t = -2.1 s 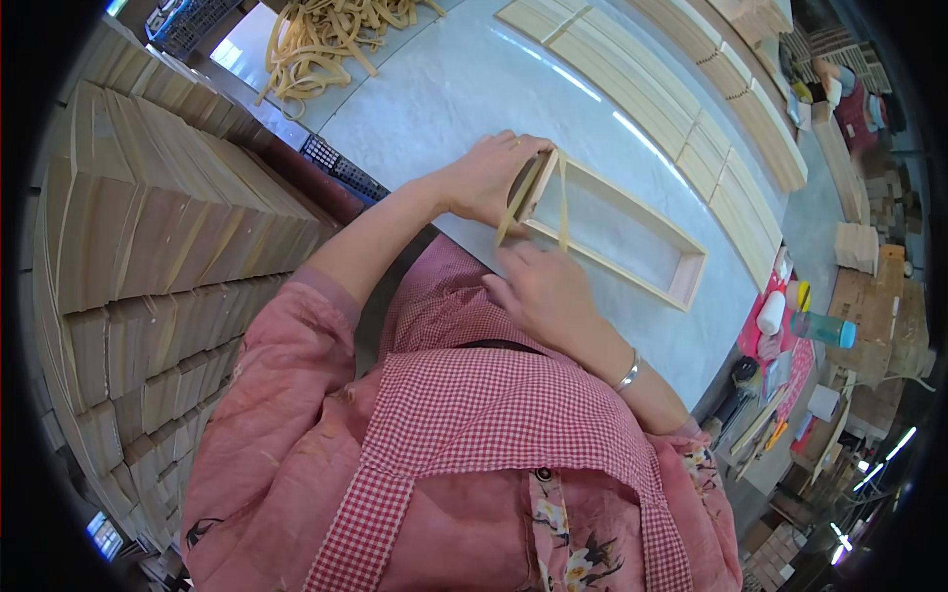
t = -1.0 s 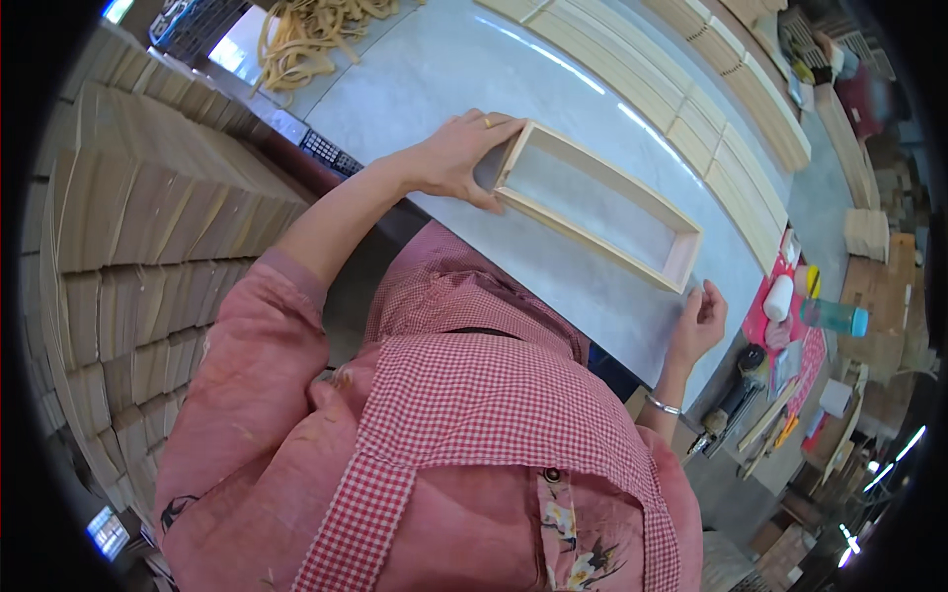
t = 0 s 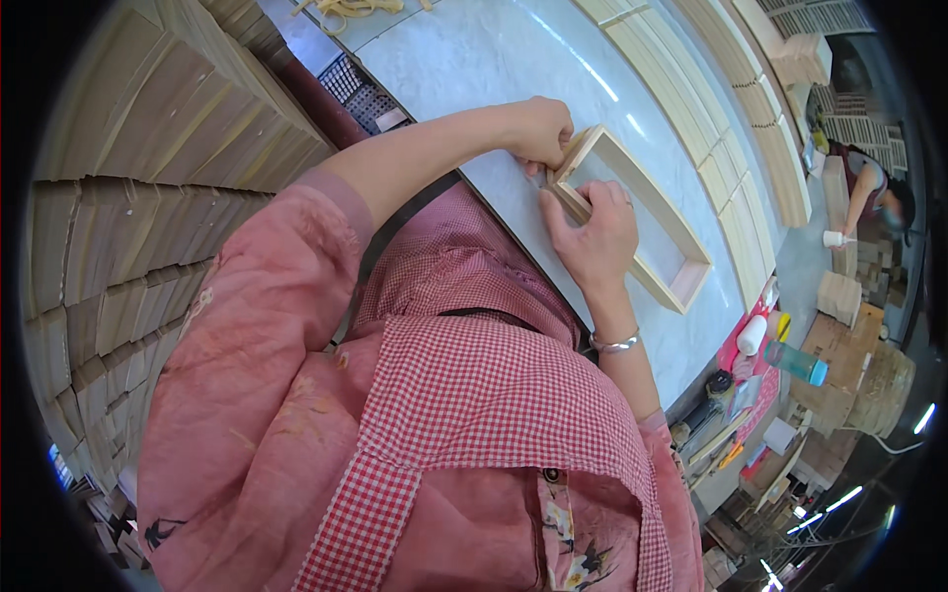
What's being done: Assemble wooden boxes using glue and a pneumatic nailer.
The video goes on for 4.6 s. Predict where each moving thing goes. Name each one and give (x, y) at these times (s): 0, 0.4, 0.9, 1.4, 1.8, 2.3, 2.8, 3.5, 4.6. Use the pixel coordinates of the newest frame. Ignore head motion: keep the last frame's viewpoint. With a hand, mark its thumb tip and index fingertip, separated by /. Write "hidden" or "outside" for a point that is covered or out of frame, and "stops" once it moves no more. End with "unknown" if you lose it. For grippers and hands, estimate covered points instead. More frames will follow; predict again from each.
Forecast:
rectangular wooden box frame: (634, 218) (636, 218) (629, 215) (621, 223) (656, 220) stops
tan rubber band: (569, 192) (570, 188) (583, 242) (583, 242) (583, 242) hidden hidden hidden hidden
white glue bottle with red nozzle: (752, 334) (752, 334) (752, 334) (754, 331) (760, 340) (711, 290) (656, 242) (680, 204) (724, 319)
left hand: (551, 162)/(549, 165) (553, 156)/(557, 148) (547, 183)/(557, 156) (518, 180)/(534, 150) (582, 241)/(617, 229) (612, 273)/(642, 259) (599, 289)/(623, 265) (602, 284)/(622, 264) (596, 281)/(613, 261)
right hand: (554, 195)/(576, 202) (547, 179)/(575, 196) (648, 253)/(670, 245) (745, 326)/(762, 341) (753, 334)/(760, 350) (713, 307)/(727, 301) (642, 257)/(687, 238) (660, 213)/(708, 205) (713, 319)/(744, 327)

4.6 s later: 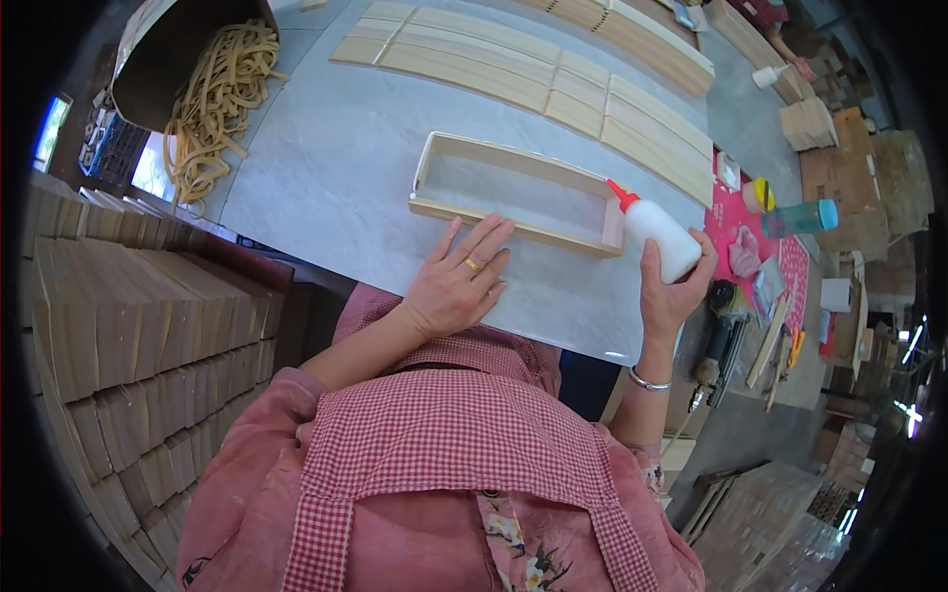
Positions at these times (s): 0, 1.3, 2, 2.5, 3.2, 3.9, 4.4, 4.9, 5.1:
white glue bottle with red nozzle: (659, 237) (520, 255) (561, 270) (635, 307) (693, 283) (731, 224) stops
thin wooden bottom panel: hidden hidden hidden hidden hidden hidden (663, 455) (669, 452) (719, 452)
left hand: (499, 284)/(503, 257) (506, 285)/(508, 260) (508, 283)/(507, 250) (501, 286)/(505, 252) (494, 285)/(503, 241) (474, 282)/(485, 245) (473, 265)/(486, 232) (476, 269)/(486, 239) (473, 269)/(486, 240)
right hand: (649, 244)/(690, 230) (519, 273)/(570, 233) (554, 282)/(603, 252) (625, 313)/(670, 299) (690, 289)/(713, 294) (742, 239)/(747, 241) (706, 418)/(705, 440) (645, 436)/(639, 461) (693, 433)/(686, 455)

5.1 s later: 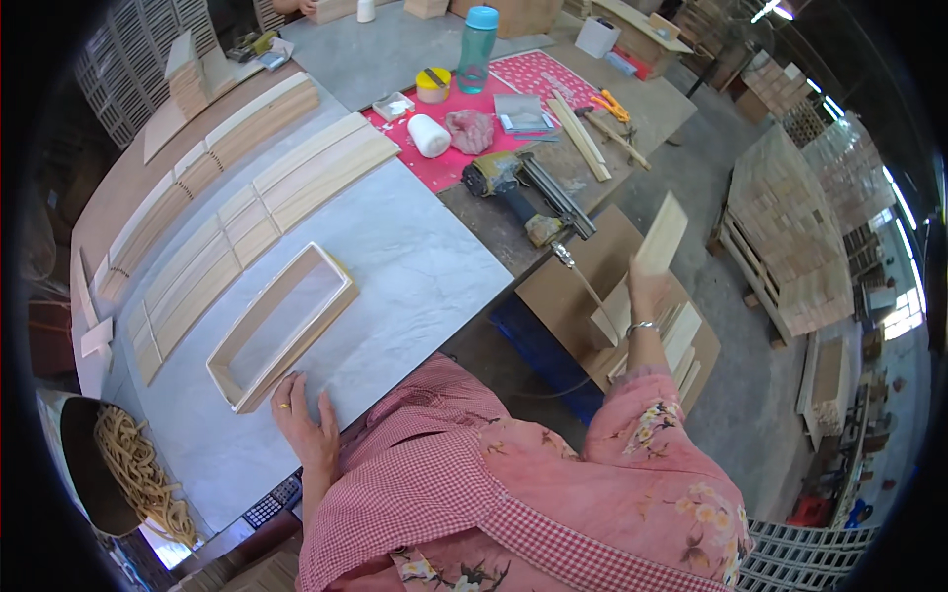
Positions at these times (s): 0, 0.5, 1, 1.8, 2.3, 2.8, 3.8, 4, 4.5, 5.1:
rectangular wooden box frame: (281, 327) (281, 327) (281, 327) (281, 327) (281, 327) (281, 327) (299, 352) (296, 352) (295, 354) (299, 335)
thin wooden bottom panel: (659, 240) (243, 321) (243, 348) (256, 343) (255, 356) (258, 349) (274, 325) (275, 326) (278, 327) (286, 305)
left hand: (322, 399)/(303, 378) (270, 430)/(256, 425) (251, 408)/(237, 403) (249, 413)/(239, 408) (245, 398)/(250, 403) (255, 416)/(255, 411) (244, 421)/(239, 419) (244, 425)/(241, 425) (241, 432)/(238, 431) (304, 355)/(268, 307)
right hand: (626, 257)/(649, 272) (351, 277)/(290, 220) (328, 288)/(262, 260) (343, 290)/(282, 276) (345, 291)/(284, 280) (347, 289)/(284, 277) (373, 281)/(375, 277) (372, 281)/(378, 280) (366, 288)/(372, 290) (326, 253)/(324, 249)

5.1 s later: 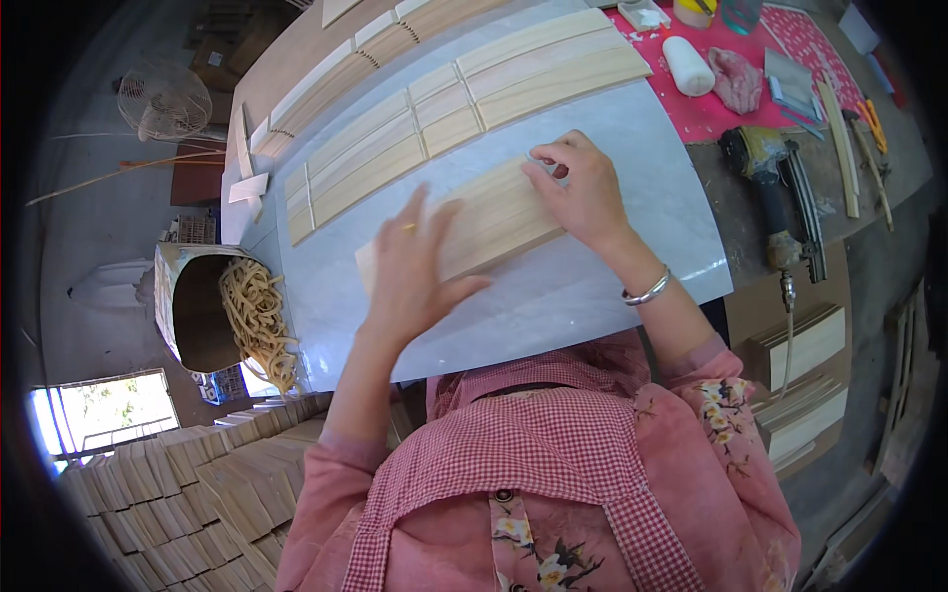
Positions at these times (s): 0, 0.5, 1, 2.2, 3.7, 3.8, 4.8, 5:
rectangular wooden box frame: (477, 255) (462, 249) (456, 257) (456, 271) (460, 270) stops
thin wooden bottom panel: (471, 222) (457, 225) (455, 233) (459, 259) (467, 262) stops
yellow and black pneumatic nailer: (770, 189) (770, 189) (770, 189) (693, 191) (601, 183) (601, 182) (555, 118) (548, 109)
left hand: (476, 276)/(449, 215) (510, 256)/(494, 203) (518, 250)/(497, 205) (532, 228)/(500, 197) (536, 233)/(507, 196) (536, 233)/(507, 196) (532, 230)/(511, 196) (541, 236)/(514, 194)
right hand: (537, 171)/(536, 165) (528, 173)/(533, 172) (565, 177)/(568, 153) (690, 232)/(697, 211) (587, 227)/(604, 214) (586, 226)/(604, 214) (549, 159)/(579, 141) (551, 146)/(576, 135)

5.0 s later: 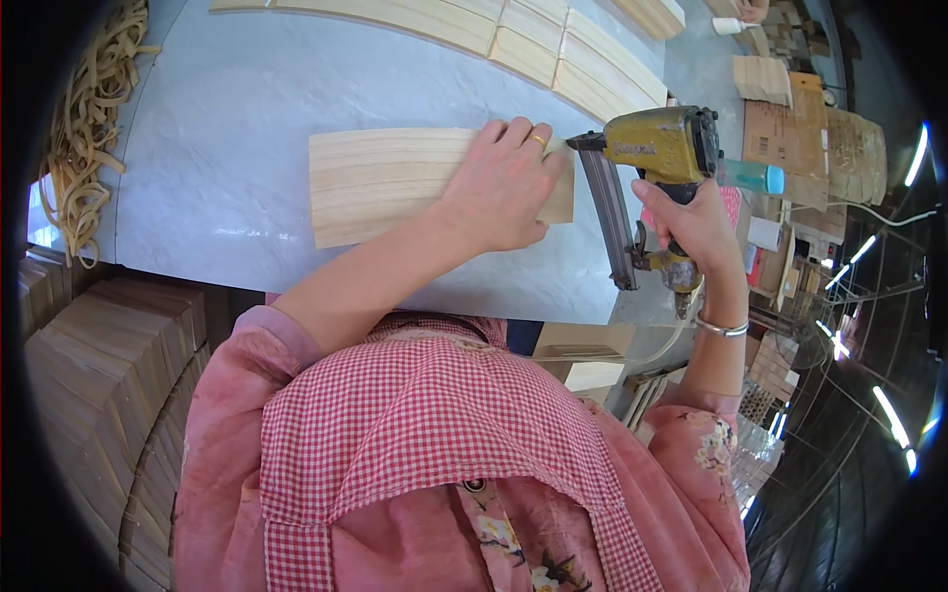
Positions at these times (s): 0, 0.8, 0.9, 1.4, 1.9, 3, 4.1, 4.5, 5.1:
rectangular wooden box frame: (440, 188) (509, 165) (510, 166) (508, 165) (488, 166) (476, 162) (450, 172) (445, 167) (492, 162)
thin wooden bottom panel: (440, 181) (509, 159) (510, 160) (508, 159) (499, 165) (490, 154) (461, 171) (457, 166) (504, 159)
yellow and black pneumatic nailer: (655, 163) (641, 251) (640, 248) (630, 239) (588, 262) (558, 239) (542, 136) (533, 121) (632, 143)
left hand: (538, 214)/(544, 165) (434, 194)/(452, 139) (436, 194)/(452, 138) (434, 192)/(446, 151) (408, 209)/(403, 155) (418, 216)/(403, 162) (427, 220)/(402, 164) (426, 221)/(400, 165) (488, 204)/(496, 154)
right hand: (639, 188)/(649, 192) (619, 275)/(630, 266) (616, 270)/(626, 265) (607, 264)/(619, 256) (559, 289)/(580, 263) (523, 284)/(550, 239) (525, 189)/(556, 158) (519, 174)/(552, 153) (614, 179)/(630, 171)

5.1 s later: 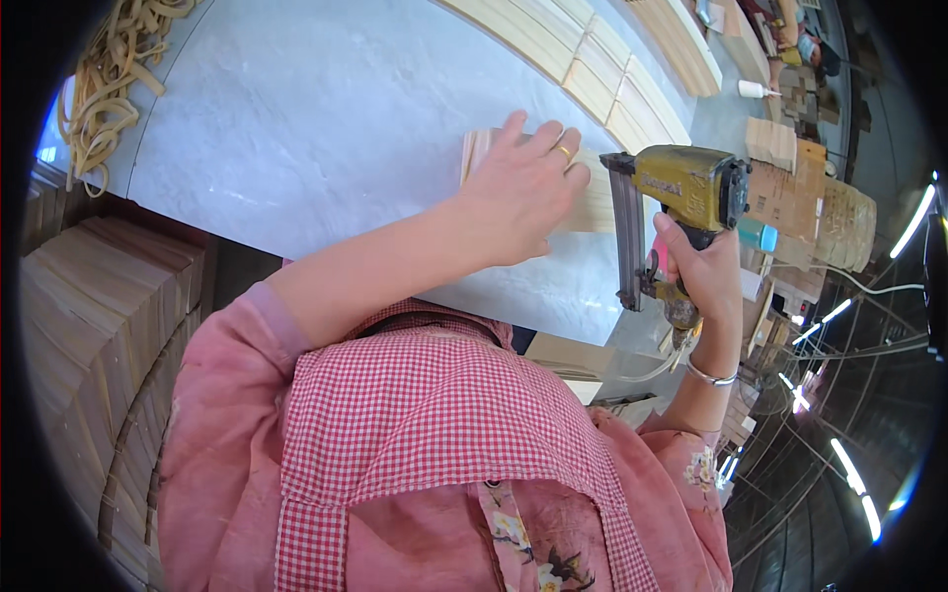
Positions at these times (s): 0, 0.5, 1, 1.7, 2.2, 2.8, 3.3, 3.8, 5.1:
rectangular wooden box frame: (551, 184) (547, 186) (546, 187) (480, 92) (491, 92) (470, 103) (211, 147) hidden hidden
thin wooden bottom panel: (563, 184) (558, 186) (556, 187) (475, 103) (487, 98) (470, 103) (241, 134) hidden hidden
yellow and black pneumatic nailer: (681, 197) (674, 191) (674, 191) (657, 290) (667, 325) stops
left hand: (538, 221)/(558, 177) (536, 215)/(555, 179) (538, 217)/(557, 179) (410, 79)/(477, 77) (402, 115)/(479, 106) (384, 132)/(448, 123) (294, 369)/(120, 238) unknown
right hand: (657, 222)/(667, 217) (652, 217)/(664, 208) (652, 217)/(660, 218) (648, 315)/(668, 301) (570, 253)/(568, 230) (476, 230)/(492, 245) (408, 291)/(376, 204) (292, 308)/(253, 258) (571, 120)/(594, 100)

